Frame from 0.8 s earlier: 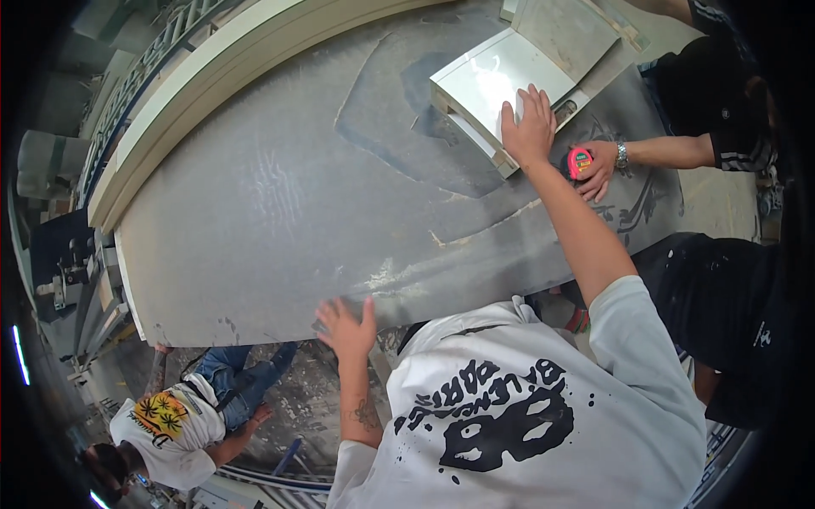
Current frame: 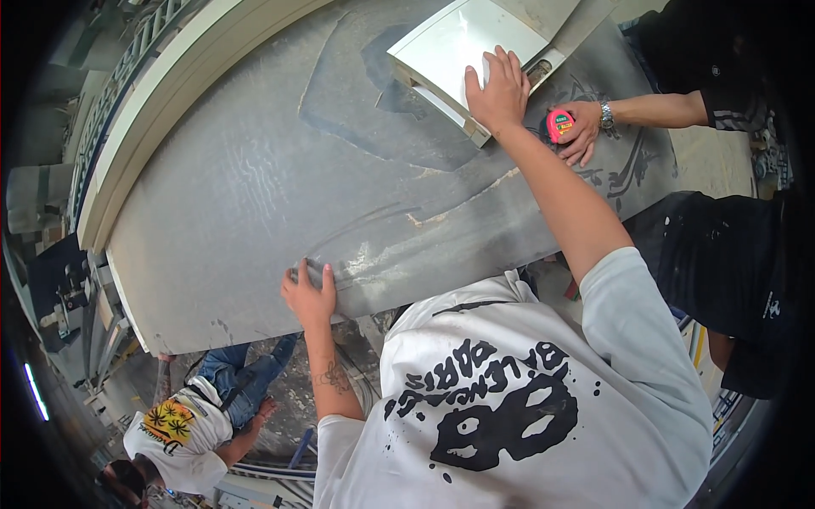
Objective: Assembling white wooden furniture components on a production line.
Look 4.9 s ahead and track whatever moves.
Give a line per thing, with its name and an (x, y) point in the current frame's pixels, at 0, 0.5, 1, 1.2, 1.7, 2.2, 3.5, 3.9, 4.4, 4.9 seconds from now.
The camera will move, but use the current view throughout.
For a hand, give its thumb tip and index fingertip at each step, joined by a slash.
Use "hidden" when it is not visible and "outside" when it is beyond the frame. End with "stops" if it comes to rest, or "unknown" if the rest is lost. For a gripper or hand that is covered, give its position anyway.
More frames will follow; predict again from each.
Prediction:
left hand: (328, 269)/(303, 261) (429, 194)/(406, 170) (291, 229)/(269, 226) (381, 210)/(358, 189) (356, 210)/(349, 199) (314, 246)/(301, 241) (353, 312)/(339, 305) (365, 300)/(369, 296) (423, 217)/(426, 203) (479, 185)/(470, 178)
right hand: (470, 71)/(488, 54) (467, 70)/(485, 54) (465, 71)/(484, 55) (470, 71)/(490, 55) (467, 70)/(487, 55) (464, 70)/(483, 53) (453, 98)/(474, 66) (553, 202)/(573, 187) (566, 203)/(574, 189) (601, 197)/(602, 190)

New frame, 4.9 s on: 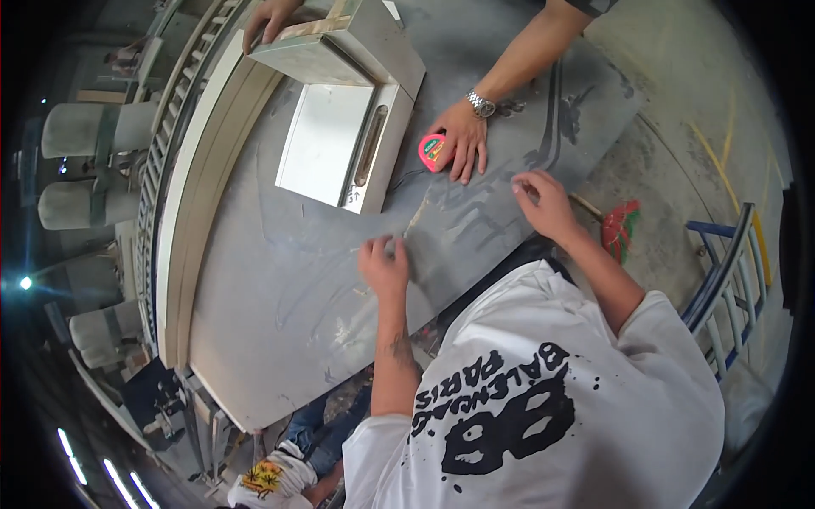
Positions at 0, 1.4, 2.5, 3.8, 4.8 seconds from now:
left hand: (398, 240)/(389, 238) (384, 268)/(377, 266) (342, 343)/(340, 340) (361, 328)/(358, 327) (422, 299)/(418, 302)
right hand: (517, 189)/(516, 180) (438, 219)/(440, 205) (423, 198)/(429, 198) (512, 155)/(520, 149) (579, 123)/(589, 104)

